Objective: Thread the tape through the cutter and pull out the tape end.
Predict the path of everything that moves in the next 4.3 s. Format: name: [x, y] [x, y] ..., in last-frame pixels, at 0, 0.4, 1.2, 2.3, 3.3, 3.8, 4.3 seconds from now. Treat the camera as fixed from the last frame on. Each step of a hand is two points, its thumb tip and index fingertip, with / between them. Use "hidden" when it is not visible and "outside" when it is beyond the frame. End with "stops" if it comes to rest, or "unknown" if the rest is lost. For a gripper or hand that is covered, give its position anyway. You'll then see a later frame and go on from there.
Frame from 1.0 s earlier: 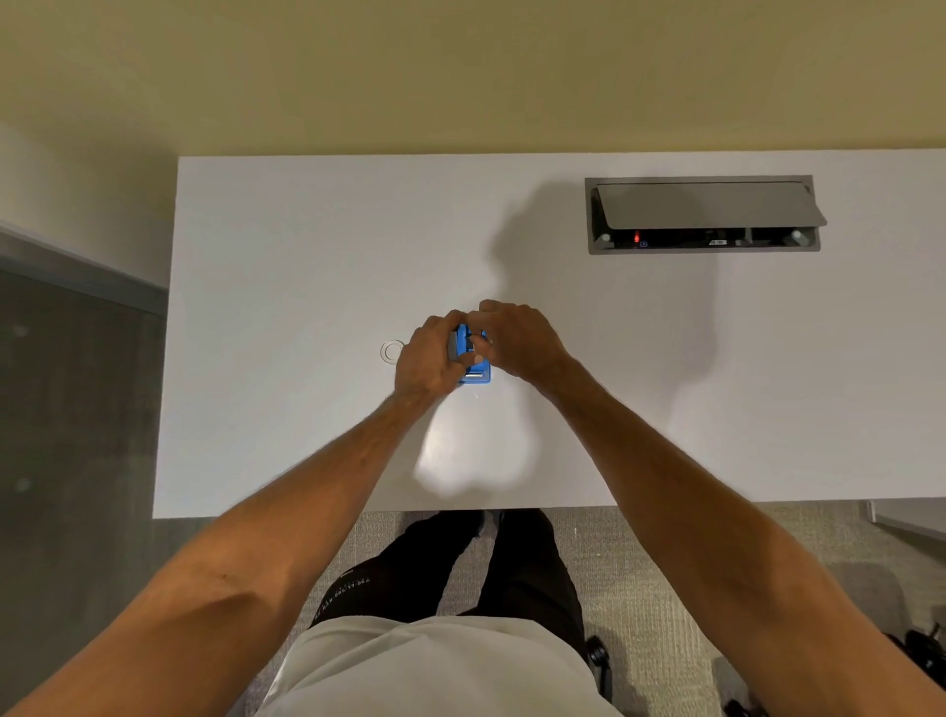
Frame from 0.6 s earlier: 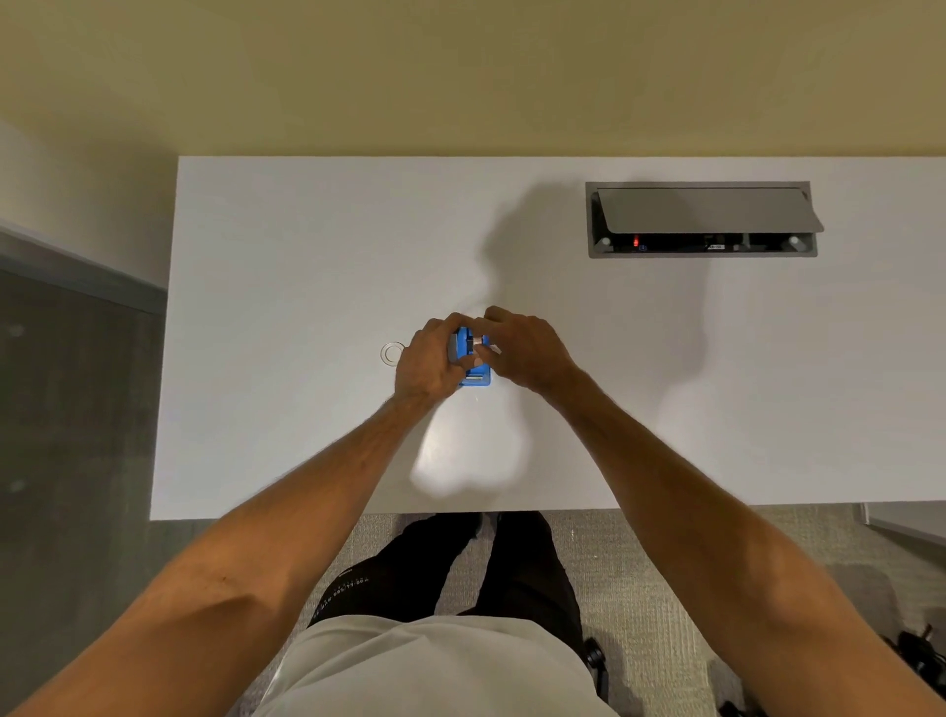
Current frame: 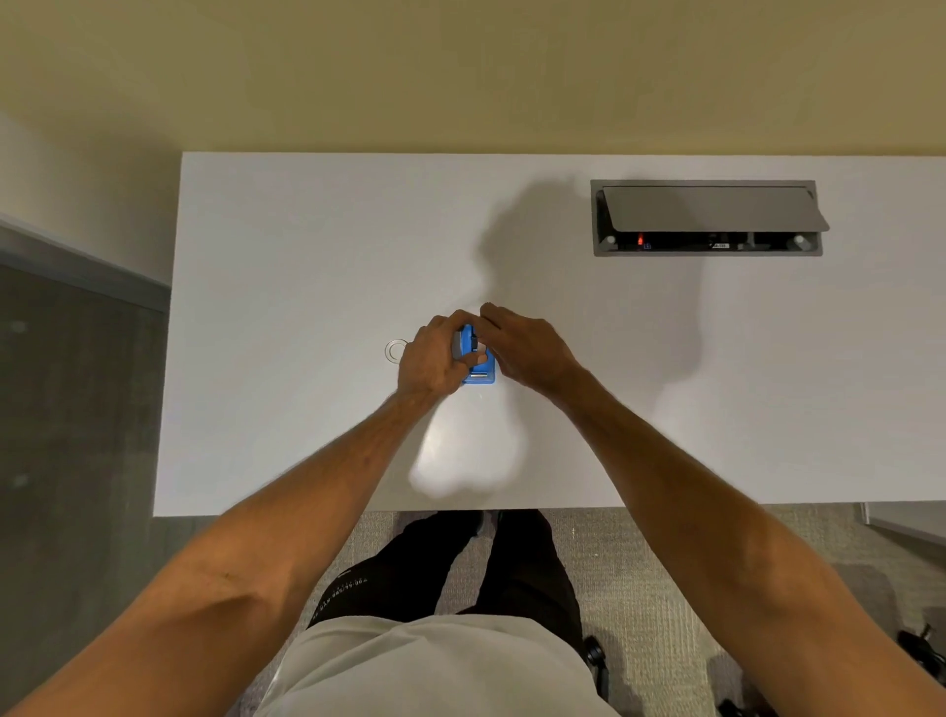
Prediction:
left hand: [485, 352]/[473, 328] [481, 355]/[475, 325] [482, 354]/[471, 326] [453, 352]/[468, 324] [456, 362]/[468, 335] [480, 386]/[467, 322] [480, 382]/[464, 322]
right hand: [481, 352]/[482, 328] [486, 348]/[487, 328] [483, 334]/[484, 335] [510, 338]/[504, 343] [474, 362]/[482, 366] [477, 365]/[486, 373] [477, 381]/[485, 390]

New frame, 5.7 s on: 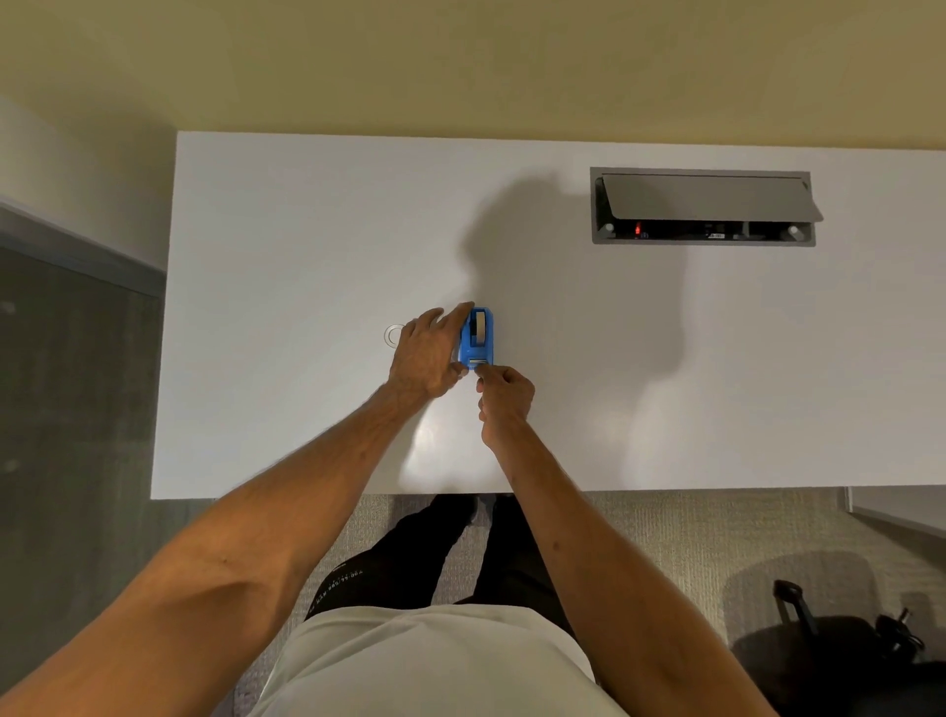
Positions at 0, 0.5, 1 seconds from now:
left hand: [467, 371]/[462, 307] [443, 355]/[457, 302] [441, 363]/[448, 310]
right hand: [480, 372]/[480, 381] [485, 371]/[480, 381] [511, 374]/[505, 377]

